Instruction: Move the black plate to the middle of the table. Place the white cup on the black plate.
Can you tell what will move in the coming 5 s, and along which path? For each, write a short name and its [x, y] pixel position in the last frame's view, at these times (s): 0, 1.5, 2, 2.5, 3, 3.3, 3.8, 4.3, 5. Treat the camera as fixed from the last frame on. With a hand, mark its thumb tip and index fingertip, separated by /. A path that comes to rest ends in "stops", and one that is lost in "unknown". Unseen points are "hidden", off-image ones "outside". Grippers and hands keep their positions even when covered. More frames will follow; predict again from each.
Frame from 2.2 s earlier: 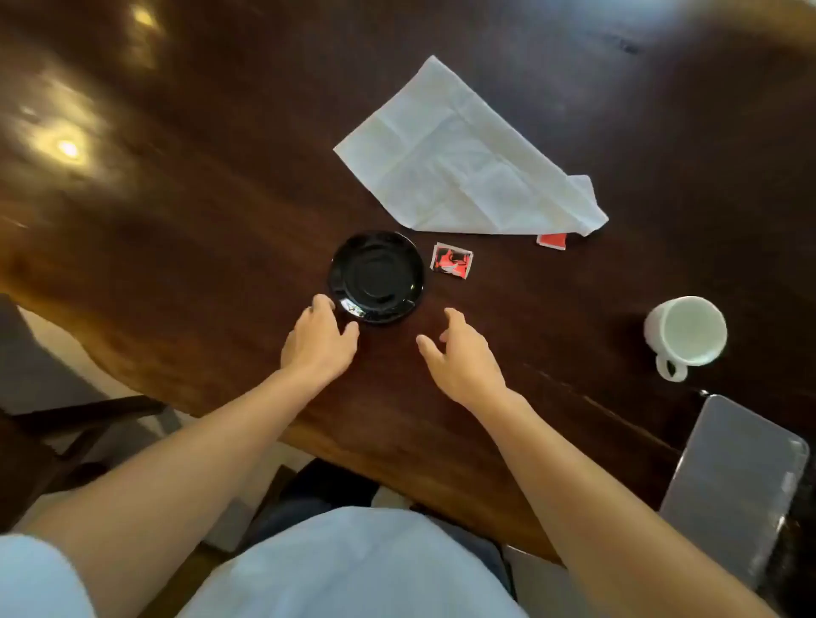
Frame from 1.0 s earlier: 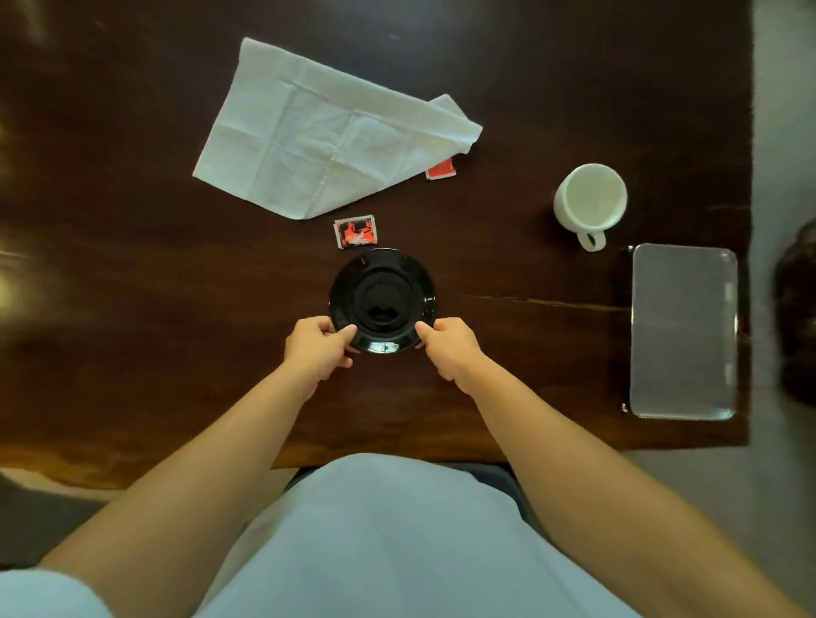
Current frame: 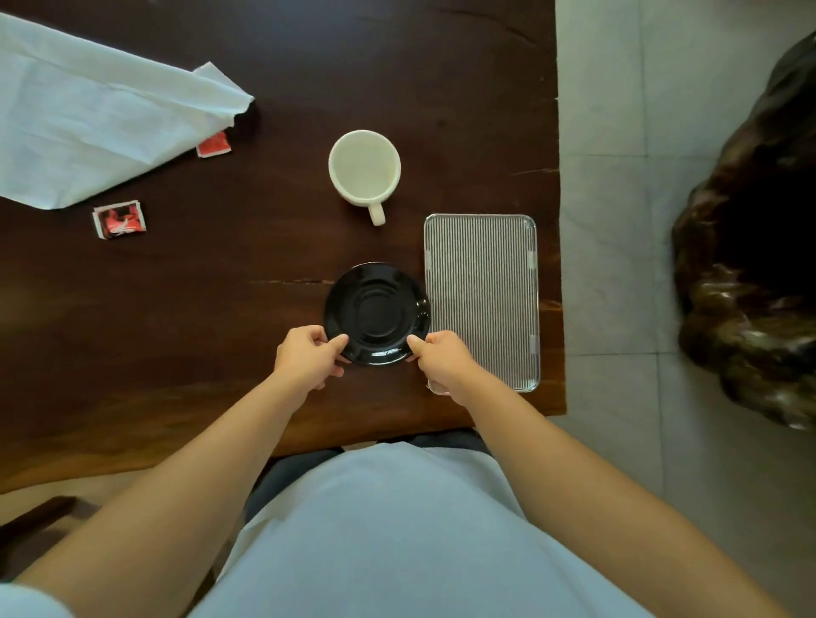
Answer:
white cup: [365, 169] [365, 169] [365, 169] [365, 169] [365, 169] [365, 169] [354, 185] [378, 287] [377, 331]
left hand: [345, 336]/[337, 350] [295, 361]/[301, 360] [294, 360]/[299, 358] [335, 326]/[341, 324] [324, 240]/[326, 226] [329, 222]/[311, 166] [343, 211]/[324, 157] [370, 318]/[350, 259] [379, 358]/[357, 308]
right hand: [412, 334]/[412, 354] [364, 347]/[370, 360] [357, 345]/[358, 352] [396, 308]/[389, 311] [405, 217]/[410, 208] [395, 201]/[398, 161] [351, 218]/[378, 156] [373, 315]/[388, 260] [363, 351]/[383, 304]

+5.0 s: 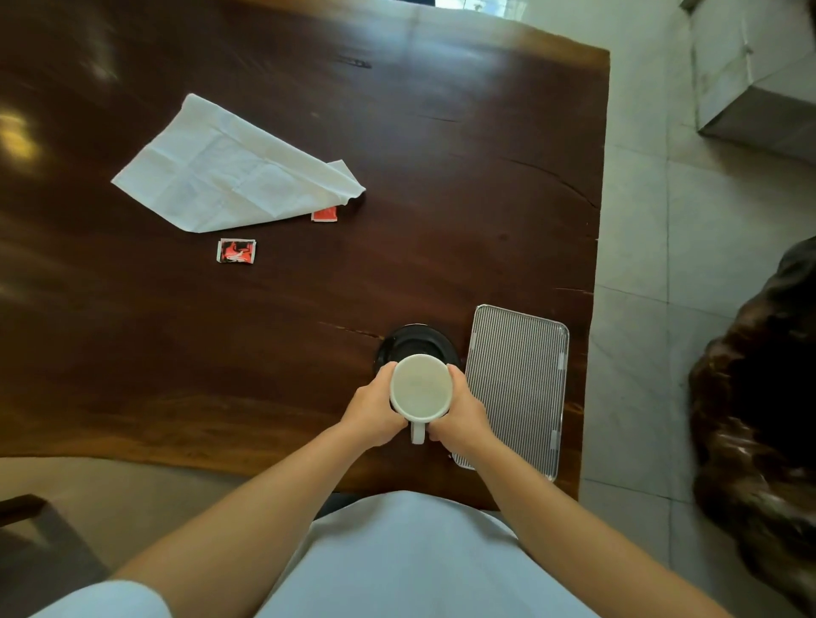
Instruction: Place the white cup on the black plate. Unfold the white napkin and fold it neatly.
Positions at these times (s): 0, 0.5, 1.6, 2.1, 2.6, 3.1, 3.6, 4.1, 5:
white cup: [421, 389] [419, 367] [423, 359] stops
white napkin: [229, 172] [229, 172] [229, 172] [229, 172] [229, 172] [229, 172] [218, 165] [211, 159] [234, 168]
left hand: [420, 412]/[409, 363] [408, 390]/[397, 337] [402, 407]/[396, 374] [355, 417]/[357, 405] [248, 364]/[250, 356] [204, 253]/[212, 244] [250, 233]/[255, 203] [237, 234]/[246, 220] outside
right hand: [407, 402]/[432, 366] [407, 376]/[442, 342] [447, 392]/[443, 381] [392, 400]/[387, 389] [308, 345]/[305, 336] [280, 236]/[296, 218] [333, 208]/[333, 190] [303, 175]/[303, 175] [256, 66]/[246, 43]

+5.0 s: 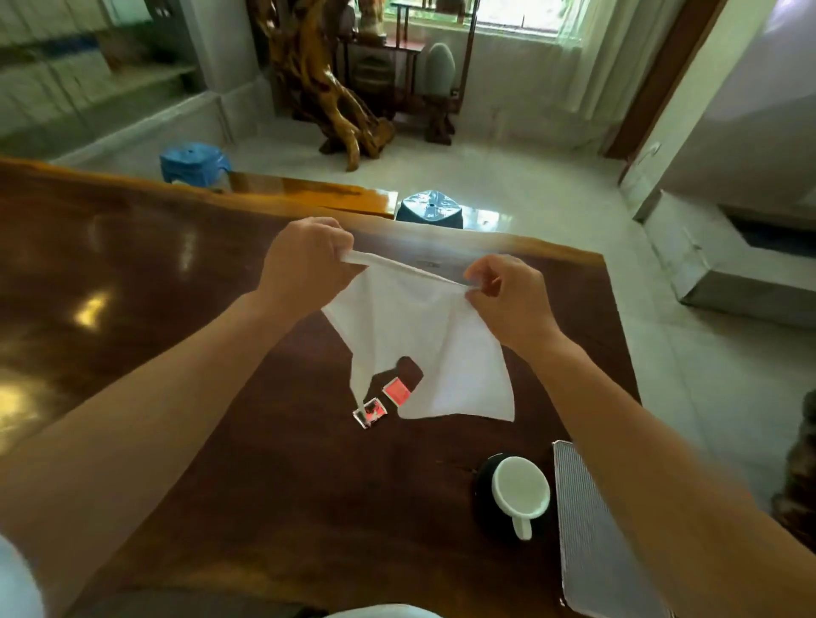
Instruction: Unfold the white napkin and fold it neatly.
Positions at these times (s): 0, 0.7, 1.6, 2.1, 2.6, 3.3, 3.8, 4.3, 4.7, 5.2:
white napkin: [423, 334] [391, 395] [352, 418] [356, 507] [355, 485] [359, 479] [359, 483] [360, 482] [365, 480] [355, 483]
left hand: [363, 255]/[346, 264] [311, 298]/[260, 303] [188, 481]/[174, 482] [217, 573]/[220, 575] [249, 445]/[253, 451] [255, 444]/[250, 453] [257, 546]/[243, 552] [253, 570]/[240, 561] [274, 573]/[274, 541] [285, 592]/[270, 538]
right hand: [474, 288]/[471, 279] [521, 338]/[507, 340] [495, 433]/[488, 433] [465, 516]/[451, 522] [462, 426]/[450, 424] [458, 414]/[459, 413] [438, 490]/[443, 468] [317, 584]/[325, 534] [405, 566]/[431, 513] [407, 578]/[415, 531]

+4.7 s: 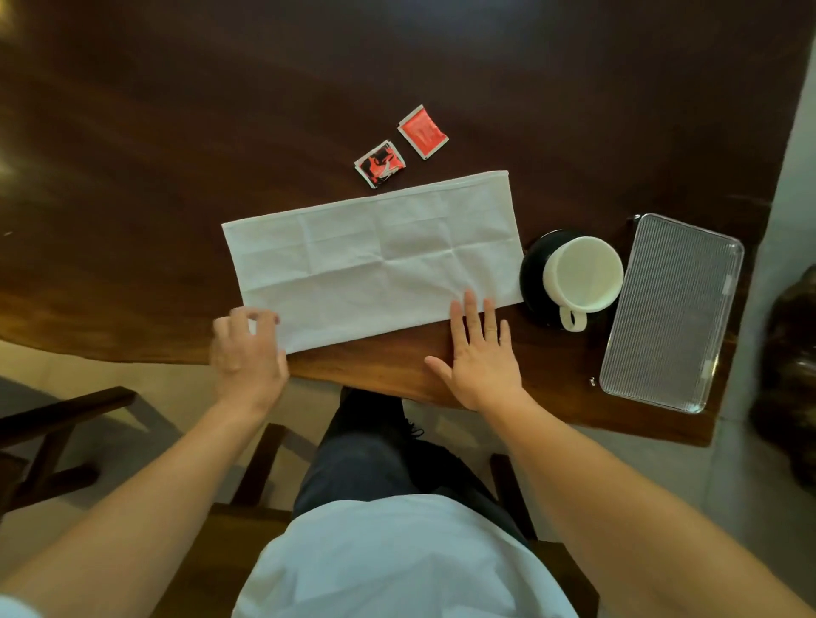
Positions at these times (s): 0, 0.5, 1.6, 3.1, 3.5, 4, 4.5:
white napkin: [377, 260] [364, 264] [331, 266] [266, 262] [264, 261] [259, 256] [259, 256]
left hand: [280, 354]/[272, 325] [294, 374]/[267, 321] [208, 359]/[208, 303] [183, 307]/[182, 303] [177, 305]/[169, 289] [246, 272]/[233, 216] [252, 271]/[221, 211]
right hand: [428, 352]/[461, 299] [430, 363]/[440, 317] [435, 292]/[456, 287] [279, 388]/[277, 382] [282, 386]/[284, 378] [205, 241]/[226, 207] [292, 256]/[321, 217]

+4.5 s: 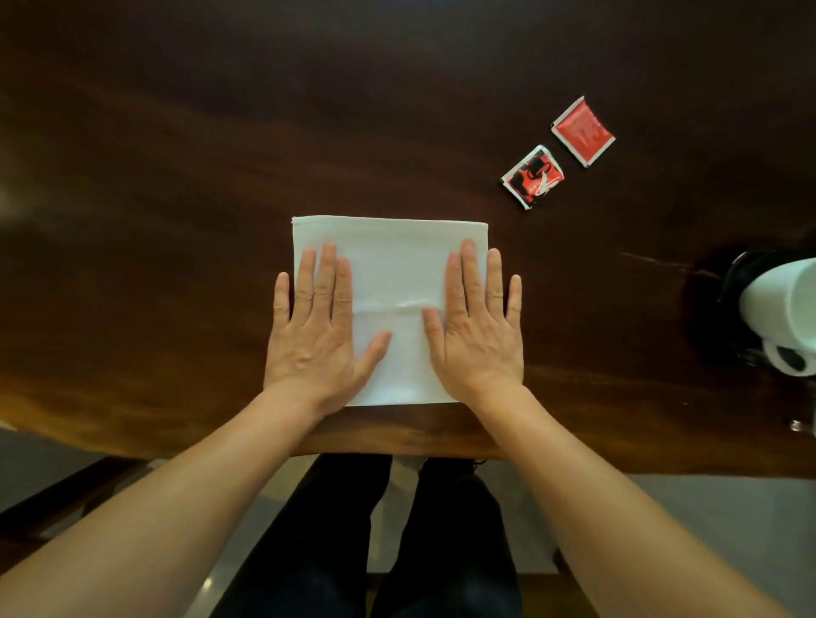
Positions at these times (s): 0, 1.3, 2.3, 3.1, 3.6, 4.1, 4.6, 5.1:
white napkin: [393, 310] [406, 263] [402, 242] [422, 227] [400, 236] [386, 221] [387, 249] [379, 267]
left hand: [384, 329]/[339, 254] [329, 203]/[334, 191] [323, 196]/[309, 192] [340, 167]/[335, 185] [368, 198]/[329, 150] [372, 238]/[369, 179] [373, 301]/[311, 244] [371, 387]/[364, 321]
right hand: [431, 305]/[463, 252] [491, 197]/[485, 202] [504, 232]/[507, 222] [525, 236]/[518, 248] [537, 224]/[533, 238] [360, 280]/[385, 226] [434, 271]/[452, 212] [467, 265]/[471, 254]

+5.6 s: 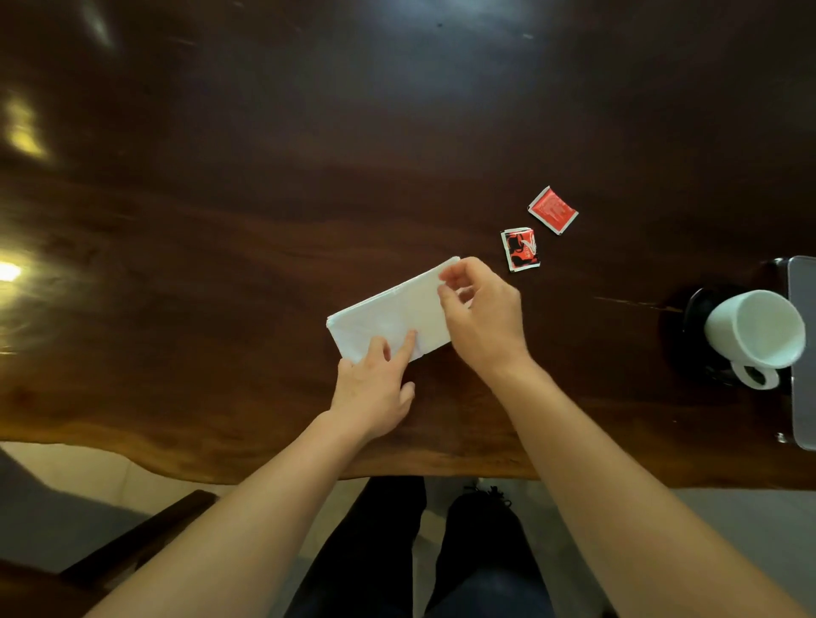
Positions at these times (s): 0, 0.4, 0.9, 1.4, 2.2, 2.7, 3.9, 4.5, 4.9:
white napkin: [400, 315] [408, 311] [379, 327] [381, 351] [392, 360] [439, 402] outside outside outside
left hand: [416, 371]/[410, 321] [420, 375]/[410, 322] [396, 351]/[404, 340] [353, 343]/[338, 308] [396, 336]/[393, 302] [466, 348]/[446, 337] outside outside outside
right hand: [440, 282]/[443, 269] [462, 320]/[498, 294] [414, 343]/[405, 335] [397, 397]/[382, 394] [384, 384]/[402, 329] [475, 383]/[474, 369] outside outside outside

